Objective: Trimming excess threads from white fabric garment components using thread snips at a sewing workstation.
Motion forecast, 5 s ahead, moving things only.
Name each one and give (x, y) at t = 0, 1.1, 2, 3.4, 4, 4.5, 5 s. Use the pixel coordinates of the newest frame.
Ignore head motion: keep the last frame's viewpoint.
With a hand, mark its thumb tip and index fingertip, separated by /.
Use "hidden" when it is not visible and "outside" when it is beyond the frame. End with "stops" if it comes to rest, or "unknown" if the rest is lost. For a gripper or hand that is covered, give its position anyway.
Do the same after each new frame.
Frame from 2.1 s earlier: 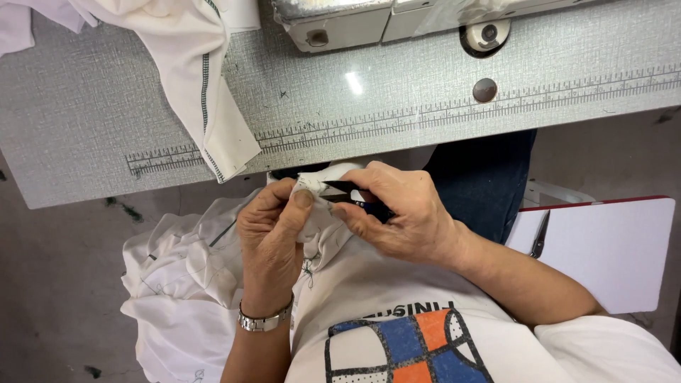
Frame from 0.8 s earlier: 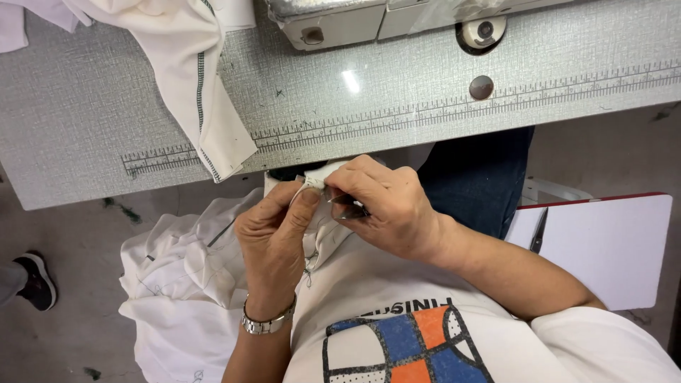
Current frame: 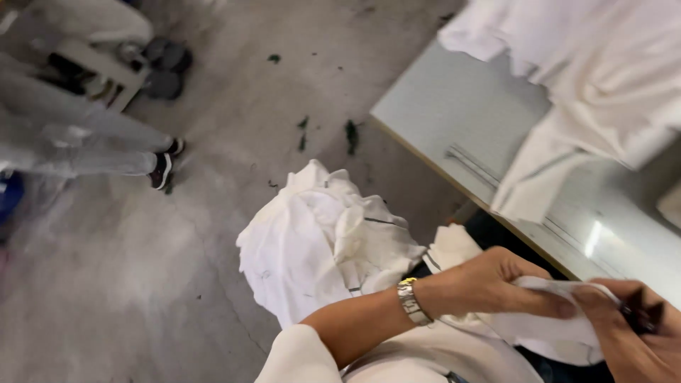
dark thread snips: (633, 316) (604, 335) (594, 342) outside (593, 349) (649, 362) (661, 369)
white garment piece with green stitching: (527, 314) (547, 292) (547, 305) (572, 324) (555, 305) (558, 308) (546, 307)
left hand: (566, 315)/(536, 315) (542, 306)/(530, 318) (540, 316)/(521, 327) (540, 339)/(544, 306) (562, 292)/(542, 321) (557, 274)/(541, 292) (564, 302)/(554, 292)
right hand: (578, 285)/(579, 294) (593, 312)/(599, 307) (593, 320)/(593, 317) (644, 321)/(616, 323) (582, 328)/(603, 313) (625, 325)/(624, 322) (646, 330)/(645, 332)

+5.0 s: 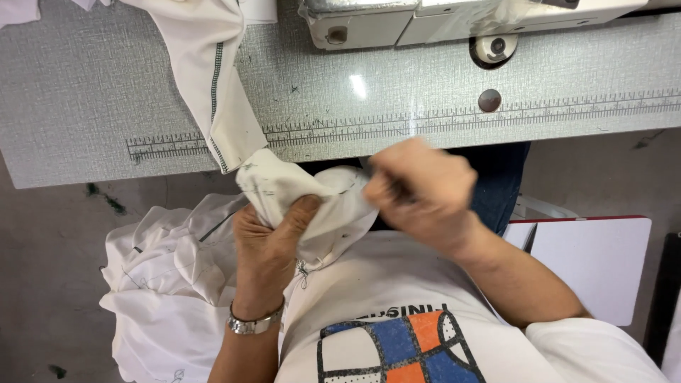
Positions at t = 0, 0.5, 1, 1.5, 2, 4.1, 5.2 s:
dark thread snips: (396, 188) (372, 213) (378, 208) (375, 203) (369, 153) (375, 287) (391, 155)
white garment piece with green stitching: (314, 211) (306, 211) (308, 214) (308, 215) (313, 216) (220, 308) (334, 209)
left hand: (319, 194)/(311, 190) (304, 193)/(299, 192) (314, 201)/(306, 194) (312, 207)/(312, 198) (318, 244)/(313, 192) (125, 330)/(119, 352) (324, 239)/(325, 191)
right hand: (370, 166)/(365, 173) (348, 195)/(340, 195) (359, 190)/(349, 193) (351, 188)/(354, 190) (335, 184)/(323, 178) (373, 361)/(362, 358) (353, 171)/(351, 188)

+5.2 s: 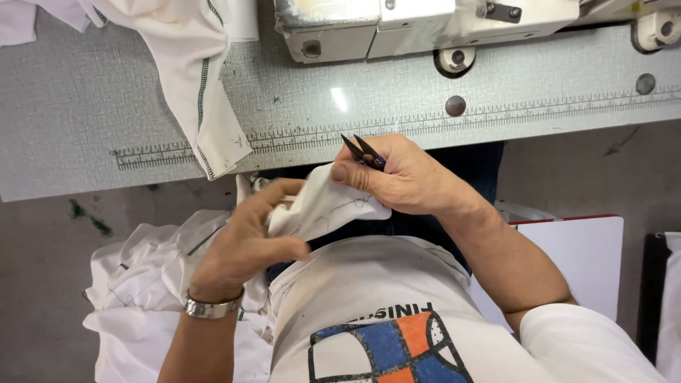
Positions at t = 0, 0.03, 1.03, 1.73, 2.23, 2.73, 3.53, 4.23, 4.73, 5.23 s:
dark thread snips: (366, 154) (365, 153) (382, 204) (347, 233) (346, 238) (361, 225) (321, 260) (374, 180) (355, 188) (337, 231)
white garment piece with green stitching: (317, 207) (317, 208) (300, 214) (294, 212) (292, 212) (295, 215) (297, 208) (296, 209) (284, 206) (279, 198)
left hand: (309, 237)/(308, 193) (326, 253)/(321, 194) (301, 197)/(307, 232) (304, 196)/(306, 235) (311, 192)/(309, 234) (309, 186)/(314, 229) (317, 188)/(312, 238) (283, 191)/(304, 186) (272, 190)/(290, 190) (279, 193)/(292, 186)
right hand: (332, 169)/(332, 186) (331, 169)/(332, 185) (357, 189)/(356, 190) (328, 220)/(329, 212) (321, 224)/(325, 217) (336, 210)/(340, 207) (322, 235)/(316, 234) (361, 165)/(350, 148) (328, 185)/(334, 166) (313, 200)/(302, 196)

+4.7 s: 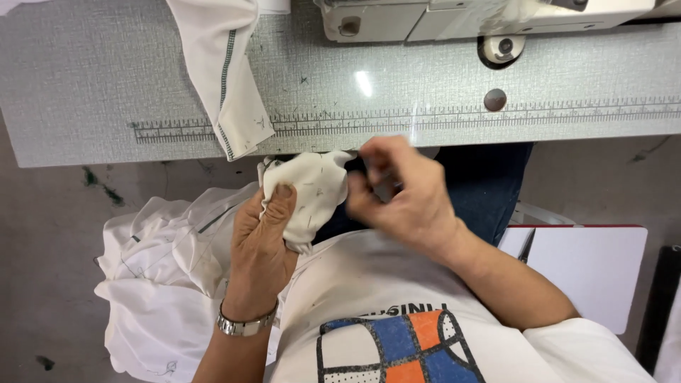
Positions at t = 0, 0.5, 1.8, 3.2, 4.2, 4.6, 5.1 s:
dark thread snips: (383, 183) (363, 228) (388, 142) (350, 246) (392, 226) (361, 245) (399, 221)
white garment piece with green stitching: (309, 197) (304, 188) (312, 192) (319, 206) (330, 209) (328, 212) (336, 211)
left hand: (298, 179)/(315, 180) (304, 182)/(318, 175) (291, 200)/(298, 178) (337, 178)/(328, 222) (335, 179)/(334, 221) (335, 178)/(328, 221) (340, 178)/(336, 222)
right hand: (354, 177)/(363, 157) (339, 193)/(329, 189) (351, 176)/(357, 183) (358, 202)/(348, 205) (371, 196)/(366, 198) (357, 221)/(351, 210) (385, 190)/(376, 193)

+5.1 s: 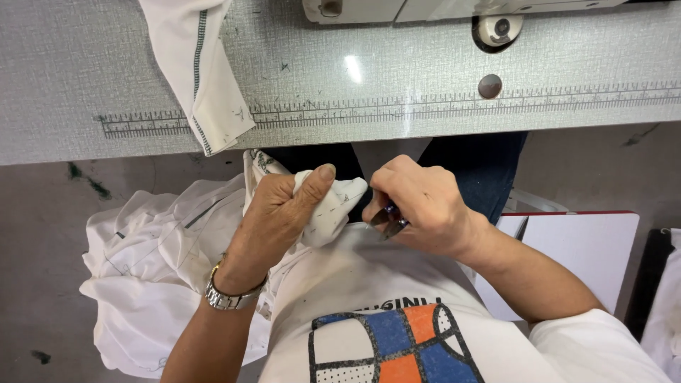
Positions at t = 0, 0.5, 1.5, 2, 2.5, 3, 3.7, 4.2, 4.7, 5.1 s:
dark thread snips: (390, 218) (355, 245) (408, 214) (355, 248) (363, 197) hidden hidden outside (162, 5) (215, 14)
white garment piece with green stitching: (325, 207) (324, 209) (315, 200) (314, 207) (277, 234) outside outside outside outside (39, 340)
left hand: (328, 173)/(325, 218) (337, 176)/(337, 224) (299, 176)/(308, 218) (313, 174)/(308, 228) (281, 231)/(286, 233) (42, 244)/(34, 229) outside outside outside outside
right hand: (375, 185)/(366, 188) (350, 227)/(343, 206) (384, 193)/(381, 195) (350, 230)/(343, 209) (305, 224)/(307, 120) (179, 227)/(165, 209) (122, 198)/(80, 199) (77, 56)/(59, 79) outside (198, 56)/(174, 71)

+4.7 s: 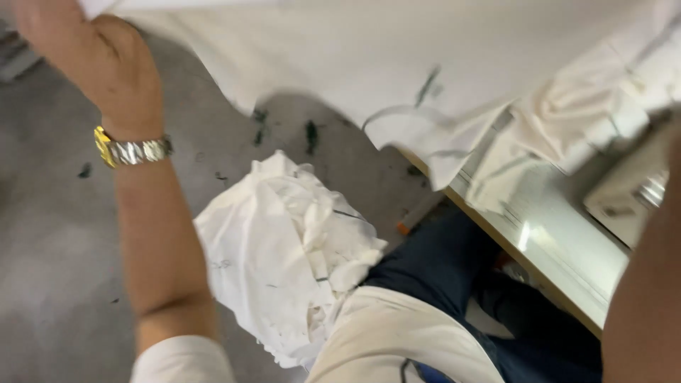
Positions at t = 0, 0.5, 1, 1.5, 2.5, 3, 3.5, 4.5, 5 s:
dark thread snips: (597, 148) (594, 163) (370, 352) (389, 230) (502, 185) (504, 285) (487, 297) outside outside
white garment piece with green stitching: (383, 59) (393, 182) (237, 230) (291, 209) (405, 174) (405, 174) (405, 174) hidden hidden
white garment piece with green seams and lettering: (559, 122) (559, 122) (559, 122) (559, 122) (494, 132) (493, 184) (487, 178) hidden hidden
white garment piece with green seam: hidden hidden hidden hidden outside outside outside outside (619, 6)
left hand: (89, 40)/outside (229, 125)/(244, 117) unknown
right hand: (641, 68)/(629, 79) (556, 164)/(534, 158) (390, 352)/(334, 345) (379, 238)/(375, 248) (489, 190)/(517, 167) (502, 293)/(509, 282) (488, 307)/(493, 302) outside outside

